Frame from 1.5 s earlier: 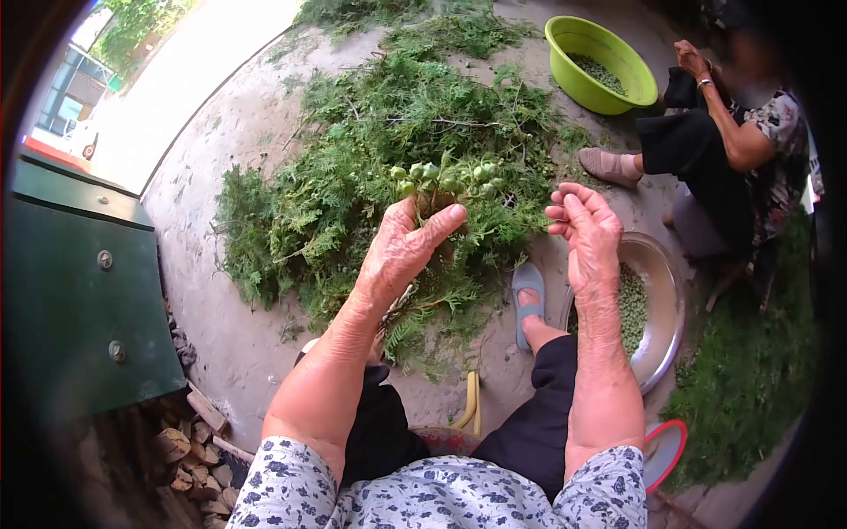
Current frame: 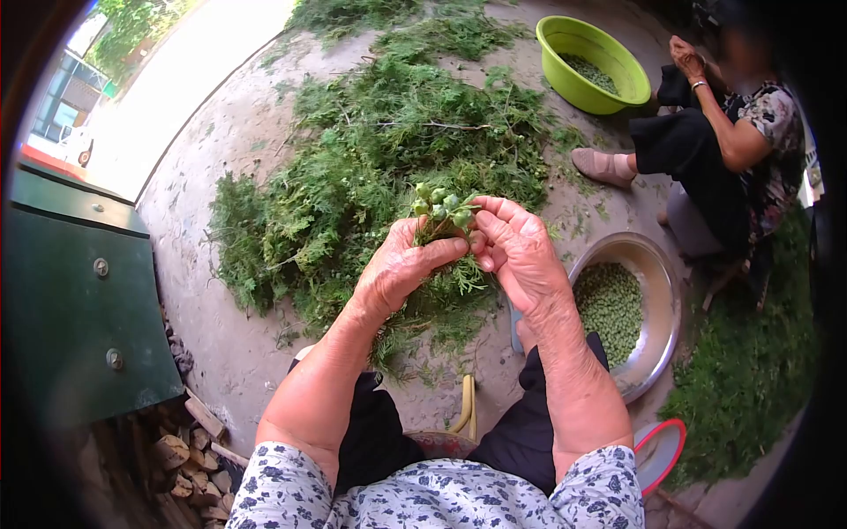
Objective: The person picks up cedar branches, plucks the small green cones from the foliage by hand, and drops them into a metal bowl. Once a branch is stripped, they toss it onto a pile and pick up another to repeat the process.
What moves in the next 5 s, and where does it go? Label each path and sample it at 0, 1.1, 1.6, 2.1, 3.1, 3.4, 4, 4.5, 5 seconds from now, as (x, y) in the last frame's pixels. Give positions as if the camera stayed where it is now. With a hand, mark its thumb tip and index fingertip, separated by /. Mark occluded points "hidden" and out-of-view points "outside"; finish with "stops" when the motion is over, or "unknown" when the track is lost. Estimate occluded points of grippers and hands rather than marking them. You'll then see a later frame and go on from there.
cedar branch with green cones: (443, 245) (442, 248) (444, 250) (438, 249) (437, 252) (437, 244) (445, 248) (445, 246) (452, 264)
handful of small green cones: hidden hidden hidden hidden hidden (522, 210) (533, 216) (541, 221) (532, 239)
left hand: (467, 243)/(473, 233) (458, 221)/(456, 214) (458, 226)/(453, 217) (452, 223)/(442, 220) (467, 244)/(463, 234) (452, 232)/(451, 226) (469, 243)/(465, 236) (477, 245)/(468, 238) (481, 259)/(472, 247)
right hand: (484, 211)/(470, 205) (501, 209)/(487, 209) (468, 226)/(474, 215) (510, 205)/(516, 202) (495, 203)/(487, 209) (544, 182)/(530, 192) (480, 221)/(474, 223) (560, 188)/(539, 194) (478, 231)/(474, 229)

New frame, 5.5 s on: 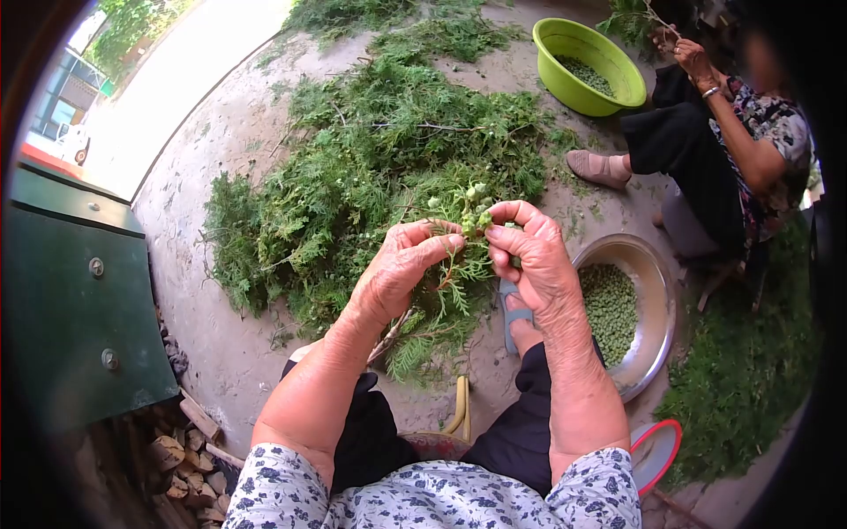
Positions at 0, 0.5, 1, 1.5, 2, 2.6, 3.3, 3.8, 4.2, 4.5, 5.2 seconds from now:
cedar branch with green cones: (447, 262) (451, 261) (447, 262) (447, 263) (452, 265) (434, 273) (457, 276) (471, 300) (477, 384) (456, 451) (457, 458)
handful of small green cones: (515, 258) (509, 253) (504, 234) (495, 260) (508, 264) (533, 254) (510, 252) (586, 268) hidden hidden hidden
left hand: (460, 240)/(466, 235) (463, 248)/(467, 235) (457, 243)/(455, 244) (455, 245)/(460, 235) (466, 264)/(471, 255) (446, 275)/(452, 264) (469, 261)/(471, 255) (470, 257)/(468, 253) (490, 378)/(501, 367) (462, 446)/(458, 431) (465, 451)/(462, 428)
right hand: (491, 227)/(490, 216) (500, 220)/(488, 210) (466, 231)/(476, 219) (481, 221)/(480, 221) (496, 240)/(494, 229) (525, 237)/(512, 224) (479, 255)/(476, 252) (562, 261)/(560, 258) (659, 331)/(658, 316) (675, 352)/(674, 344) (690, 354)/(685, 355)

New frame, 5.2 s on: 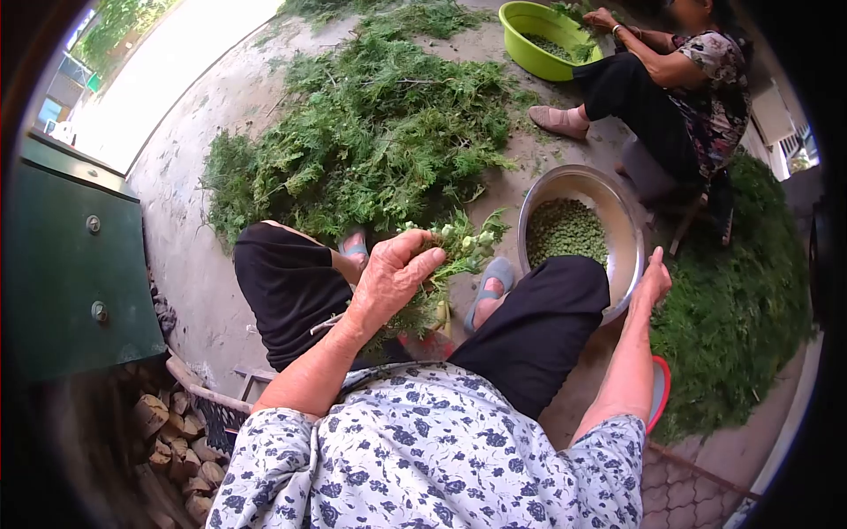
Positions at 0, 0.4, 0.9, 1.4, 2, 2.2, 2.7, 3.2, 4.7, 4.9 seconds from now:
cedar branch with green cones: (437, 271) (440, 273) (453, 280) (448, 283) (456, 288) (455, 291) (459, 295) (450, 274) (466, 272) (460, 276)
left hand: (443, 253)/(438, 241) (442, 256)/(446, 253) (461, 267)/(460, 262) (456, 272)/(455, 265) (466, 281)/(463, 279) (461, 285)/(463, 283) (465, 292)/(465, 293) (464, 264)/(464, 263) (476, 249)/(472, 251) (476, 252)/(475, 254)
right hand: (656, 247)/(652, 254) (649, 241)/(648, 248) (511, 243)/(518, 223) (521, 225)/(520, 216) (489, 273)/(481, 257) (484, 279)/(475, 262) (498, 249)/(483, 265) (491, 265)/(494, 242) (546, 250)/(550, 238) (487, 258)/(496, 244)

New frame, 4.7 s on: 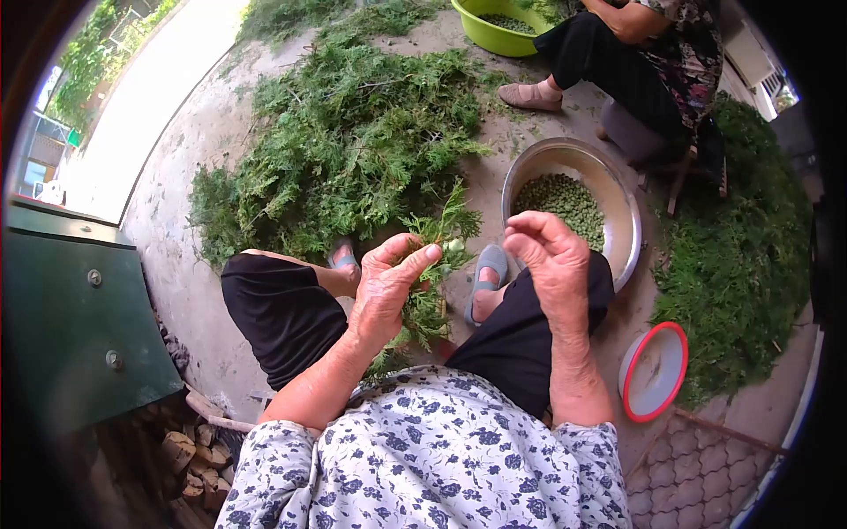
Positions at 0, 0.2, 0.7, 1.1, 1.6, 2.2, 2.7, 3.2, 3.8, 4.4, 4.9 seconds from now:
cedar branch with green cones: (429, 275) (422, 281) (415, 276) (422, 273) (425, 275) (404, 275) (401, 244) (409, 240) (418, 227) (409, 237) (405, 240)
left hand: (435, 249)/(433, 252) (435, 253)/(435, 255) (417, 245)/(419, 250) (419, 255)/(423, 238) (418, 257)/(425, 224) (375, 230)/(374, 220) (339, 205)/(349, 180) (362, 234)/(382, 226) (404, 237)/(395, 230) (406, 236)/(407, 230) (392, 228)/(400, 225)
right hand: (509, 239)/(513, 225) (447, 258)/(455, 241) (454, 260)/(453, 248) (475, 234)/(479, 228) (441, 263)/(431, 249) (572, 213)/(581, 195) (482, 246)/(477, 249) (443, 258)/(415, 257) (431, 258)/(445, 229) (405, 286)/(422, 250) (398, 293)/(395, 267)

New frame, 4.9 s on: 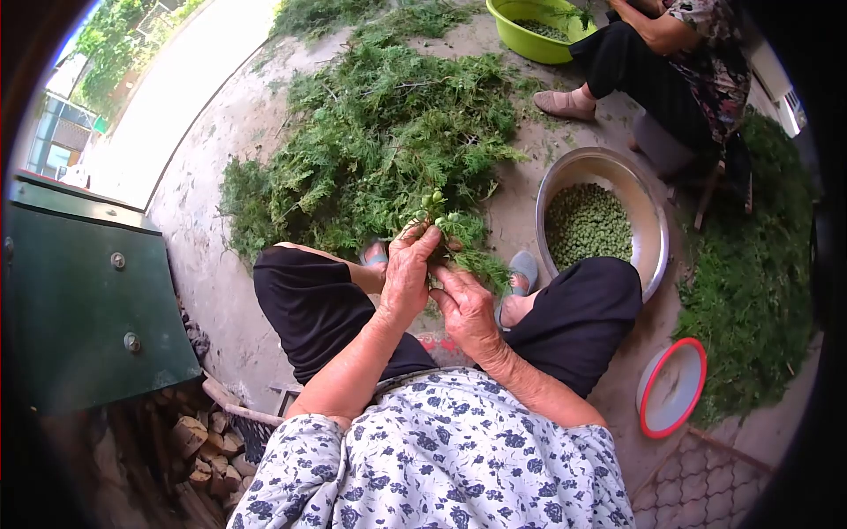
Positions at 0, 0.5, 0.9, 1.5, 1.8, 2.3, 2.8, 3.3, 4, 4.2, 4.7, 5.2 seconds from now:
cedar branch with green cones: (447, 241) (451, 260) (450, 272) (454, 275) stops
left hand: (435, 228)/(442, 225) (447, 240)/(454, 234) (455, 259)/(457, 253) (463, 260)/(465, 257) (461, 256)/(466, 258) (466, 268)/(469, 269) (473, 276)/(467, 271) (476, 276)/(470, 271) (468, 285)/(470, 280) (469, 283)/(470, 284) (463, 272)/(466, 273) (479, 267)/(482, 273)
right hand: (436, 293)/(435, 267) (473, 243)/(464, 241) (475, 250)/(480, 244) (460, 255)/(463, 245) (471, 250)/(468, 252) (483, 251)/(473, 240) (486, 248)/(481, 251) (484, 247)/(485, 248) (490, 251)/(475, 250) (479, 264)/(465, 266) (552, 226)/(547, 223) (596, 210)/(589, 193)

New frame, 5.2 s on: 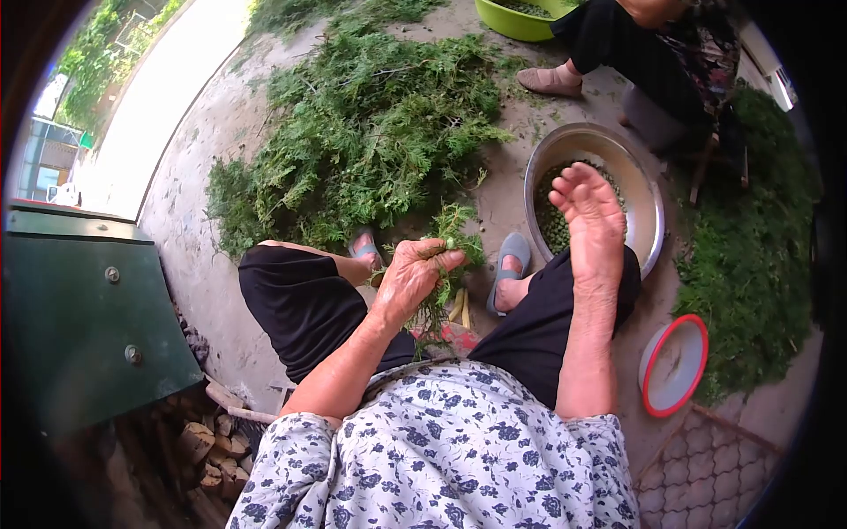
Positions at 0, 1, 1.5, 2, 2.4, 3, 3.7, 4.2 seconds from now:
cedar branch with green cones: (439, 267) (421, 265) (422, 263) (471, 268) (475, 230) (446, 227) (441, 229) (451, 227)
left hand: (461, 254)/(465, 260) (373, 190)/(401, 198) (390, 182)/(421, 191) (424, 173)/(422, 136) (396, 231)/(400, 223) (379, 224)/(380, 226) (374, 225)/(379, 213) (396, 246)/(398, 239)
right hand: (582, 187)/(574, 170) (551, 205)/(540, 205) (444, 252)/(463, 208) (451, 202)/(451, 203) (547, 178)/(528, 185) (546, 206)/(518, 206) (540, 212)/(516, 214) (550, 211)/(526, 207)

